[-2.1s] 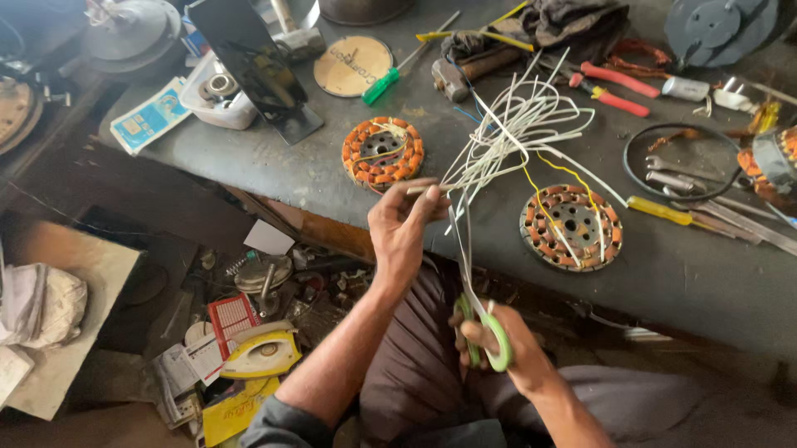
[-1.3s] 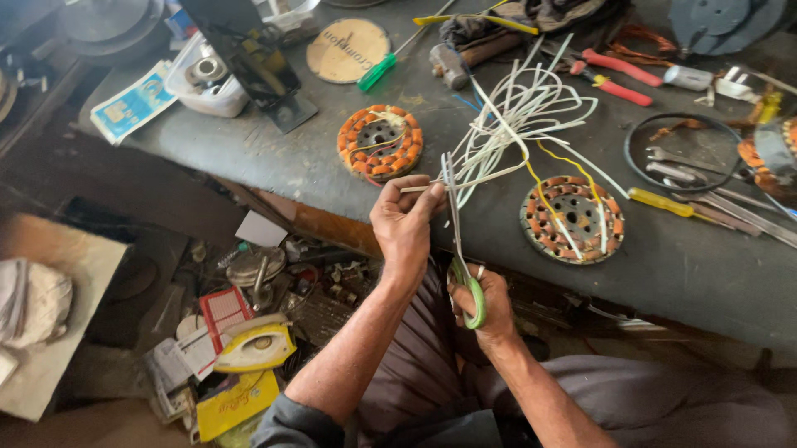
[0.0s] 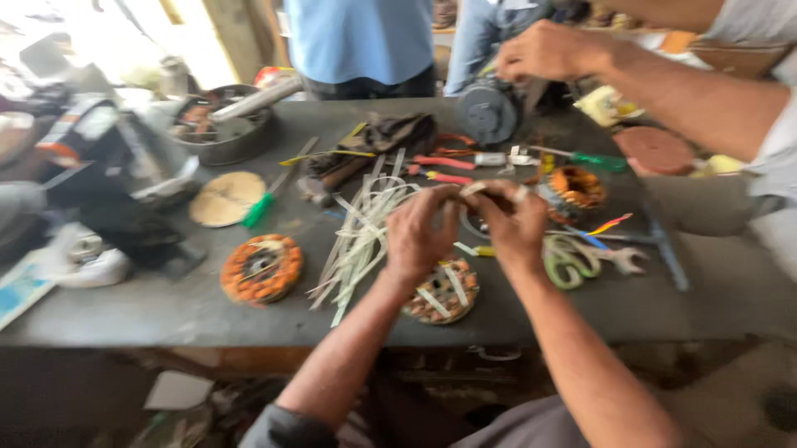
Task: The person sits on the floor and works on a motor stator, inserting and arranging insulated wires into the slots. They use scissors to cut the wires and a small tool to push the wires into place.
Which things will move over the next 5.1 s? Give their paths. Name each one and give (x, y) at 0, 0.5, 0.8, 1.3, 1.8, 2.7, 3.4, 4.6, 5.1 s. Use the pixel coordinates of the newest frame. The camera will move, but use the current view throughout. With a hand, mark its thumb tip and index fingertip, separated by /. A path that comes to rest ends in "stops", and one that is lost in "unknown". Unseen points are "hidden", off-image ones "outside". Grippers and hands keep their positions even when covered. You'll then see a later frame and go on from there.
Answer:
bundle of white insulation sleeving: (367, 230) (367, 230) (367, 230) (367, 230) (367, 230) (391, 194) (365, 177) (363, 191) (363, 191)
short white sleeve piece: (473, 189) (487, 147) (483, 165) (470, 164) (511, 160) hidden hidden hidden hidden
thin blue wire: (347, 195) (347, 195) (347, 195) (347, 195) (347, 195) (347, 195) (395, 220) (443, 191) (415, 210)
left hand: (458, 203)/(457, 193) (473, 161)/(478, 143) (474, 169)/(473, 156) (466, 168)/(463, 160) (462, 165)/(458, 155) (383, 214)/(392, 196) (358, 175)/(365, 163) (422, 128)/(418, 114) (475, 173)/(468, 171)
right hand: (473, 198)/(475, 190) (493, 159)/(490, 156) (485, 169)/(485, 165) (481, 164)/(478, 161) (507, 154)/(507, 164) (444, 226)/(442, 209) (436, 211)/(428, 210) (489, 177)/(491, 175) unknown

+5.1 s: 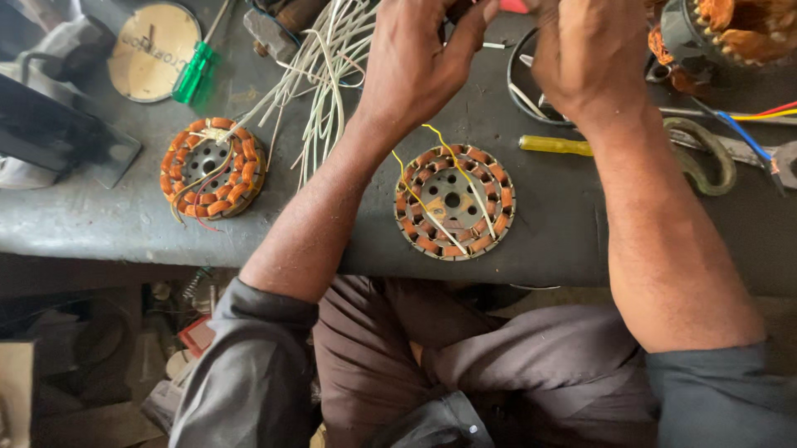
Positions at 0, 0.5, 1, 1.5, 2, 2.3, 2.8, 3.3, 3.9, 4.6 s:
thin blue wire: (370, 92) (312, 140) (296, 163) (281, 184) (283, 137) (293, 142) (315, 130) (303, 123) (306, 115) (311, 107)
left hand: (489, 3)/outside (412, 17)/(437, 25) (461, 101)/(467, 93) (457, 144)/(468, 137) (451, 189)/(465, 191) (444, 213)/(460, 212) (446, 221)/(460, 212) (443, 216)/(461, 209) (444, 223)/(462, 212) (441, 216)/(460, 210)

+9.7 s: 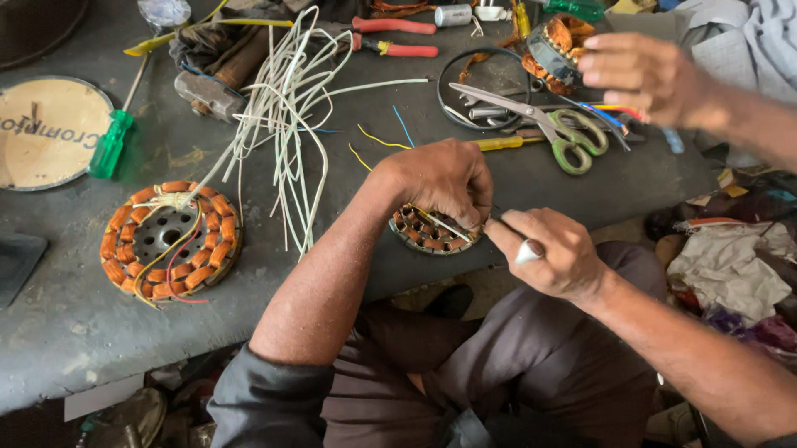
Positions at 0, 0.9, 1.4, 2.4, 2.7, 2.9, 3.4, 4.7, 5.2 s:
thin blue wire: (403, 127) (404, 125) (400, 125) (385, 131) (380, 118) (379, 111) hidden (444, 103) (450, 112)
left hand: (468, 228)/(476, 220) (473, 227)/(479, 214) (467, 227)/(474, 215) (452, 217)/(459, 203) (436, 206)/(450, 196) (431, 201)/(447, 192) (404, 170)/(418, 155) (429, 54)/(427, 64) (435, 57)/(430, 68)
right hand: (504, 226)/(497, 221) (502, 223)/(504, 217) (491, 230)/(490, 220) (482, 230)/(485, 223) (480, 217)/(477, 207) (473, 223)/(463, 211) (477, 165)/(474, 153) outside (445, 2)/outside

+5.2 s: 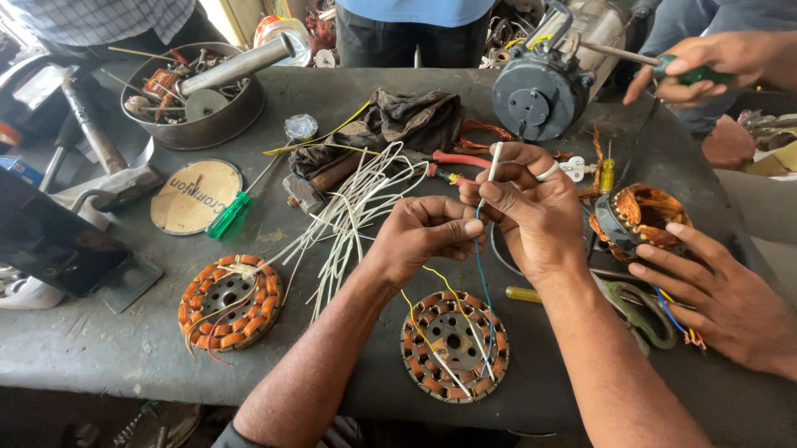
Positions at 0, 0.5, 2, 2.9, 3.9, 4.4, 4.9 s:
short white sleeve piece: (493, 167) (489, 173) (468, 200) (471, 230) (477, 313) (471, 332) (453, 342)
thin blue wire: (482, 274) (471, 274) (474, 281) (474, 296) (473, 266) (460, 278) (435, 282)
left hand: (476, 224)/(477, 228) (472, 222)/(471, 227) (474, 263)/(466, 193) (468, 281)/(466, 208) (468, 221)/(455, 237) (451, 223)/(443, 237) (426, 221)/(431, 222)
right hand: (488, 186)/(499, 153) (476, 195)/(490, 159) (468, 230)/(472, 186) (476, 256)/(471, 236) (475, 344)/(468, 338) (471, 362)/(463, 355) (448, 374)/(450, 362)

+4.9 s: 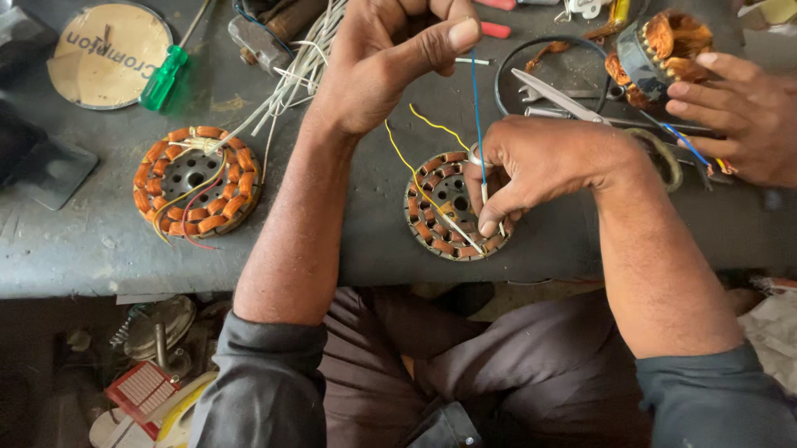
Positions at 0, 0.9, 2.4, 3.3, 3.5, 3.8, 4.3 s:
short white sleeve piece: (484, 194) (479, 198) (466, 220) (480, 210) (483, 214) (487, 216) (478, 218)
thin blue wire: (477, 118) (463, 125) (417, 154) hidden hidden hidden hidden
left hand: (471, 30)/(471, 36) (450, 40)/(452, 42) (379, 83)/(381, 80) (470, 188)/(486, 190) (466, 201)/(488, 203) (467, 208)/(487, 207) (459, 216)/(476, 213)
right hand: (482, 227)/(479, 216) (478, 222)/(473, 211) (481, 234)/(484, 214) (469, 242)/(485, 222) (472, 243)/(495, 225) (517, 242)/(546, 211) (481, 237)/(500, 214)

